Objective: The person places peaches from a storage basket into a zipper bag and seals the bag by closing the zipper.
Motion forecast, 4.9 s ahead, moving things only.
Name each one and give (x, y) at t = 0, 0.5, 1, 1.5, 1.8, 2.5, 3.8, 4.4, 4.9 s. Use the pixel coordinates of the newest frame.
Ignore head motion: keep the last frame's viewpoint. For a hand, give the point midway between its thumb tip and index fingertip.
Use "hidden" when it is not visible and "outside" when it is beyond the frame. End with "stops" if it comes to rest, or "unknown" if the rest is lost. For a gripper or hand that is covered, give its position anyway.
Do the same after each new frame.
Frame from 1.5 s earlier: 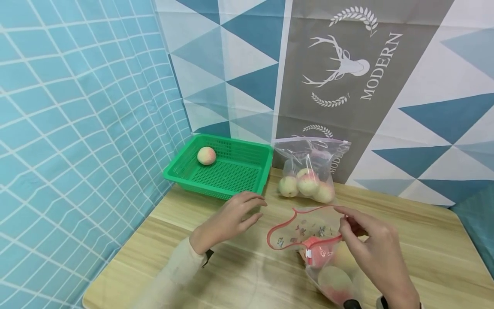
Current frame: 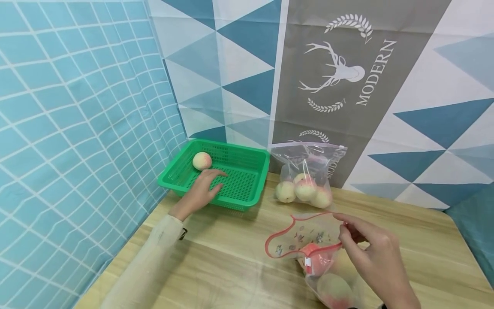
pink and cream peach: (202, 161) (202, 161) (202, 161) (203, 161) (204, 161) (205, 163) (207, 167) (210, 163) (213, 161)
left hand: (220, 180) (209, 172) (206, 164) (200, 157) (199, 158) (202, 158) (208, 165) (211, 163) (215, 159)
right hand: (336, 225) (337, 223) (336, 223) (333, 223) (330, 223) stops

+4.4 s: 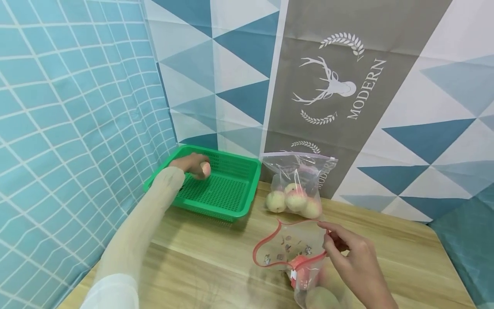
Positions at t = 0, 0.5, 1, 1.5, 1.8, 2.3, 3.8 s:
pink and cream peach: (201, 170) (205, 167) (204, 168) (202, 172) (204, 175) (205, 183) (217, 195)
left hand: (202, 169) (207, 166) (204, 167) (202, 170) (203, 174) (205, 181) (215, 194)

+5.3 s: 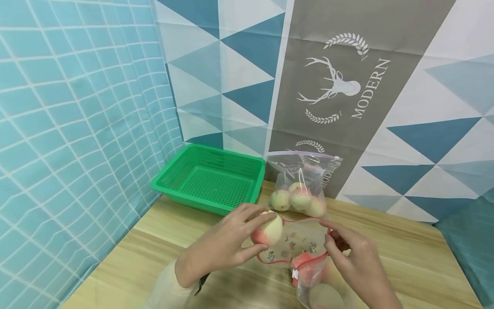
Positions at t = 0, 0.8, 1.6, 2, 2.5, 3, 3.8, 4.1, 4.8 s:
clear cartoon-print bag with red zipper: (310, 264) (311, 264) (312, 264) (314, 264) (313, 270) (306, 269) (315, 268) (311, 263) (306, 241)
pink and cream peach: (267, 228) (282, 248) (291, 255) (292, 260) (292, 260) (292, 260) (303, 276) (300, 265) (292, 256)
left hand: (268, 234) (282, 255) (283, 261) (279, 228) (283, 238) (281, 231) (275, 221) (267, 211) (255, 202)
right hand: (321, 233) (319, 233) (325, 233) (327, 234) (324, 245) (287, 295) (336, 302) (350, 287) (365, 228)

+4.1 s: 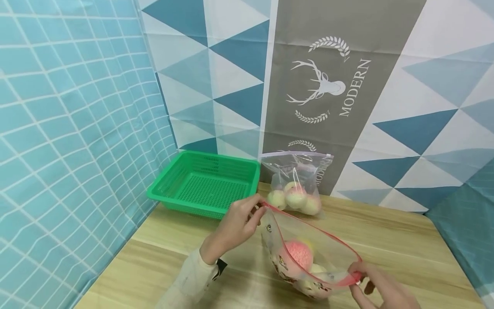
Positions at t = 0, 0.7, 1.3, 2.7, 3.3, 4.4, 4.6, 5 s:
clear cartoon-print bag with red zipper: (307, 257) (302, 237) (301, 242) (295, 262) stops
pink and cream peach: (296, 258) (289, 251) (292, 258) hidden hidden (281, 273) stops
left hand: (263, 210) (251, 202) (262, 208) (320, 255) (314, 256) (302, 252) (300, 249) (289, 246)
right hand: (345, 277) (357, 220) (347, 238) (326, 262) (325, 262) (336, 263) (339, 264) (345, 263)

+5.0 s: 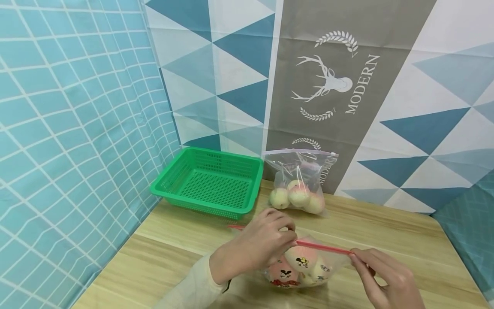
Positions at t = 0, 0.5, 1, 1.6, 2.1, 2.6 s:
clear cartoon-print bag with red zipper: (299, 261) (301, 261) (300, 259) (301, 259) (302, 260) (319, 262)
pink and cream peach: (282, 270) (282, 268) (283, 268) (284, 269) (287, 270) (304, 276)
left hand: (292, 245) (282, 241) (267, 237) (252, 233) (243, 231) (263, 219)
right hand: (349, 264) (356, 262) (360, 261) (360, 259) (364, 259) (393, 248)

